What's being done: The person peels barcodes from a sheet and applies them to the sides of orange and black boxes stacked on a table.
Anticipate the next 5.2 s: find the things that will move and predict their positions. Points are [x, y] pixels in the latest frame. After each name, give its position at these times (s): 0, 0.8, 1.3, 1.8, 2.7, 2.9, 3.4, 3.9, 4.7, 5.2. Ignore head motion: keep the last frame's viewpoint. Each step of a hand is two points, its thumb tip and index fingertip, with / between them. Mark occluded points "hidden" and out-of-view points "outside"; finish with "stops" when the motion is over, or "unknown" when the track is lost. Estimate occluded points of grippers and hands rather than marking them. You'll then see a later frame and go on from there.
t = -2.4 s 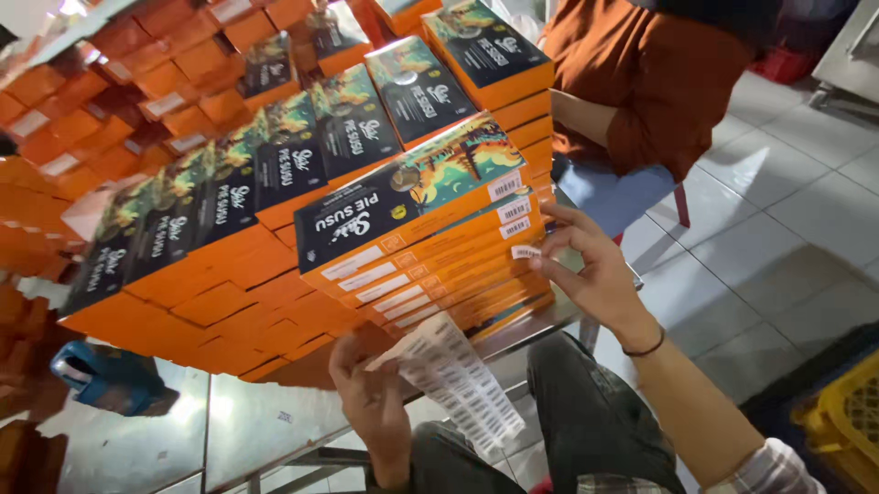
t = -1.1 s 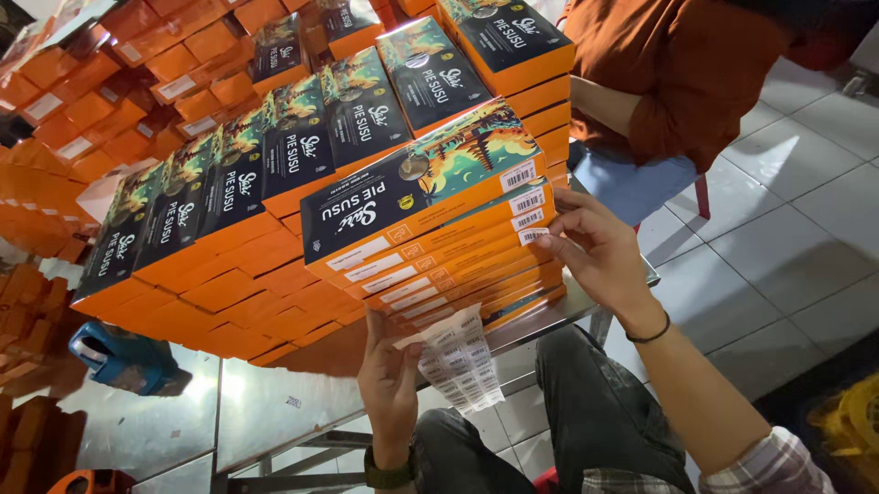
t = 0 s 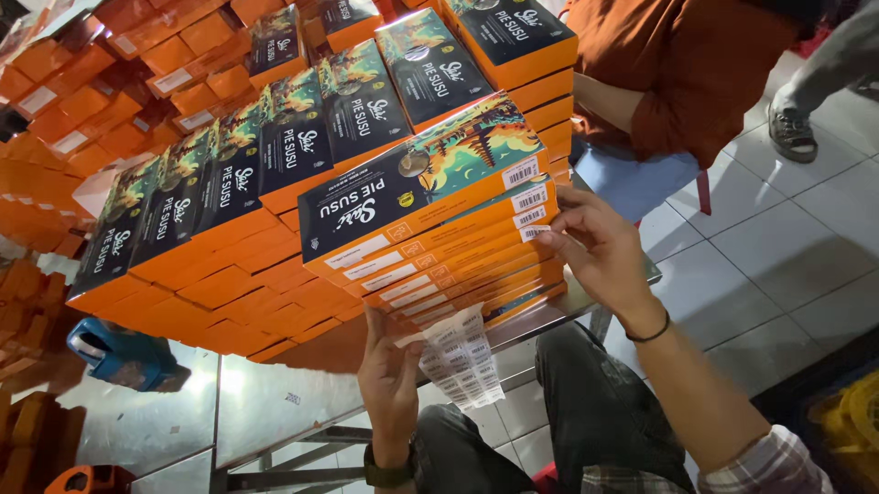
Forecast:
white barcode sticker sheet: [457, 357] [457, 357] [450, 349] [494, 329] [509, 326] [499, 335] [462, 359] [458, 347] [464, 355] [465, 356]
small barcode sticker: hidden hidden hidden hidden hidden [528, 338] [538, 252] stops
left hand: [417, 350]/[417, 336] [418, 351]/[420, 343] [399, 355]/[373, 348] [469, 340]/[466, 316] [493, 327]/[488, 351] [462, 325]/[470, 337] [408, 341]/[368, 319] [413, 342]/[374, 316] stops
right hand: [546, 244]/[548, 237] [545, 233]/[574, 222] [565, 245]/[577, 233] [503, 320]/[500, 297] [519, 326]/[525, 323] [541, 342]/[542, 335] [547, 259]/[573, 243] [548, 252]/[584, 242] [548, 251]/[585, 240] [545, 247]/[575, 236]

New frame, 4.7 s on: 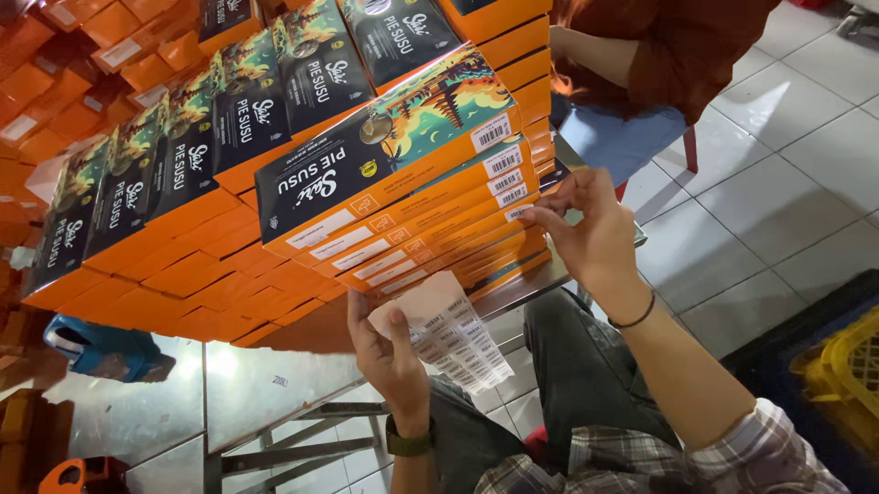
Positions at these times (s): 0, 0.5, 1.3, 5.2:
left hand: [394, 321]/[351, 296] [394, 321]/[352, 294] [392, 331]/[368, 320] unknown
right hand: [528, 218]/[567, 204] [525, 214]/[556, 201] [549, 215]/[545, 207] [517, 344]/[543, 275]

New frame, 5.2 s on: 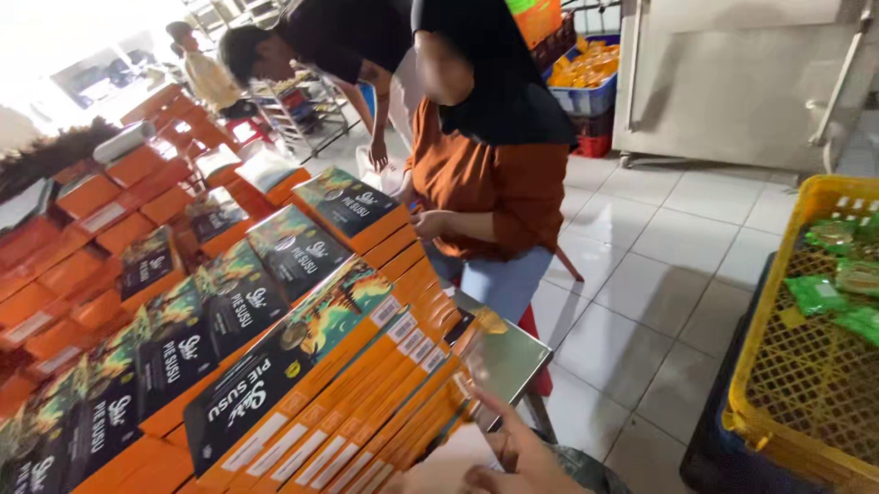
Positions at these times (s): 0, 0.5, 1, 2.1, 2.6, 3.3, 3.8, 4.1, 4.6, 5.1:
white barcode sticker sheet: hidden [454, 473] hidden outside outside outside outside outside outside outside
small barcode sticker: [464, 386] [460, 386] [473, 369] [446, 373] stops
right hand: [467, 471]/[475, 398] [467, 467]/[472, 392] [478, 456]/[482, 381] [456, 376]/[450, 370] [454, 377]/[449, 372] [453, 374]/[453, 377] [450, 378]/[448, 376] [449, 377]/[451, 377] [454, 364]/[455, 334] [446, 371]/[441, 345]

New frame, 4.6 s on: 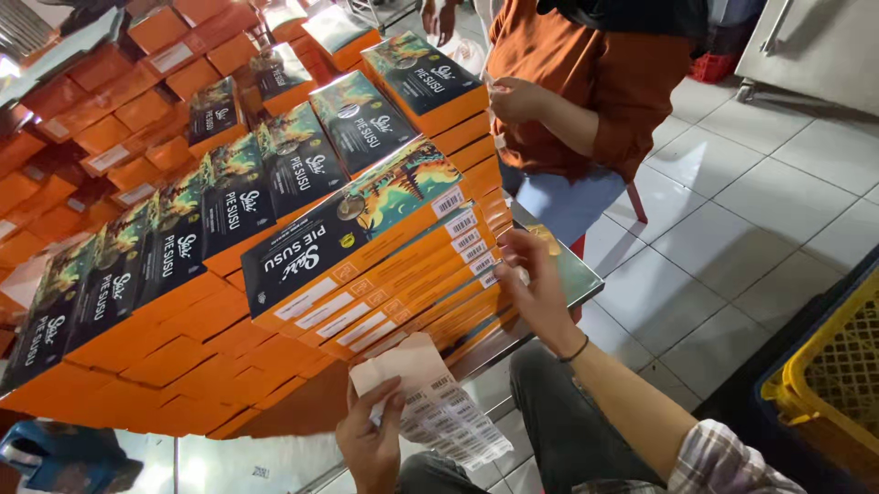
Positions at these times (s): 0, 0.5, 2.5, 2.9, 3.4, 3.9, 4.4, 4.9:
white barcode sticker sheet: [433, 402] [433, 395] [553, 359] [543, 355] [538, 333] [525, 337] [534, 409] [535, 416]
right hand: [500, 275]/[507, 246] [492, 280]/[490, 253] [549, 420]/[532, 406] [551, 394]/[545, 351] [543, 361]/[539, 349] [531, 370]/[530, 367] [524, 366]/[525, 362] [522, 367]/[523, 361]

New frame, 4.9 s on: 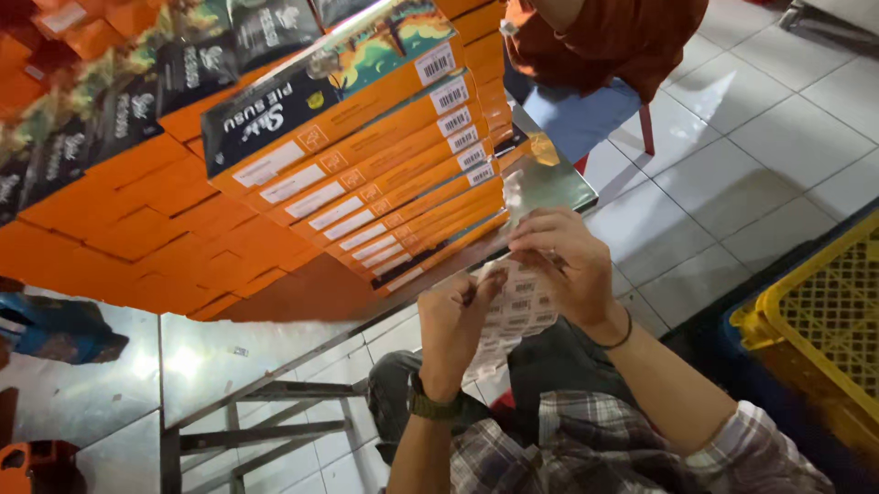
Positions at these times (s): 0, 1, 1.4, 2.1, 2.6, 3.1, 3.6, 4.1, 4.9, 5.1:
white barcode sticker sheet: [514, 309] [509, 312] [495, 301] [496, 308] [495, 309] [494, 303] [437, 320] [426, 303] stops
small barcode sticker: hidden hidden hidden [483, 257] [480, 256] [499, 237] [494, 209] [483, 200] stops
left hand: [499, 285]/[481, 318] [498, 284]/[486, 305] [498, 279]/[474, 243] [491, 279]/[482, 270] [493, 272]/[488, 278] [486, 283]/[479, 276] [412, 308]/[399, 335] [406, 285]/[387, 313] stops
right hand: [506, 257]/[508, 252] [505, 258]/[506, 257] [492, 256]/[490, 247] [488, 255]/[493, 247] [492, 256]/[491, 251] [516, 240]/[514, 235] [508, 207]/[512, 208] [492, 198]/[500, 194] stops

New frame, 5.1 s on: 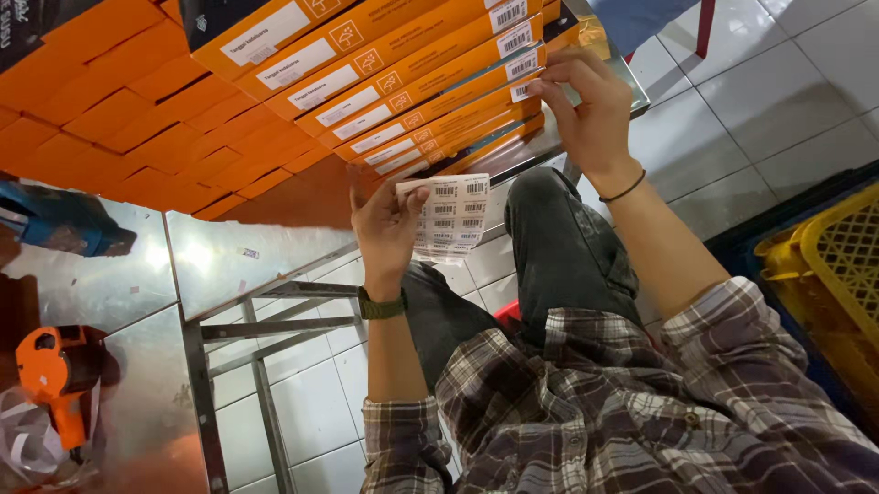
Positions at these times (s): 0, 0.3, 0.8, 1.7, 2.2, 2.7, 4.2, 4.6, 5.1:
white barcode sticker sheet: [448, 214] [448, 214] [449, 213] [449, 213] [447, 215] [471, 191] [484, 199] [490, 202] [502, 210]
left hand: [426, 196]/[408, 220] [426, 196]/[417, 212] [426, 197]/[418, 212] [427, 194]/[405, 223] [421, 195]/[390, 227] [446, 196]/[442, 196] [484, 200]/[477, 180] [492, 201]/[482, 190] [481, 201]/[491, 194]
right hand: [536, 89]/[544, 87] [537, 89]/[545, 86] [535, 89]/[545, 86] [530, 85]/[548, 91] [509, 95]/[538, 64] [515, 171]/[500, 145] [505, 200]/[504, 174] [501, 197]/[504, 180] [508, 173]/[509, 156]

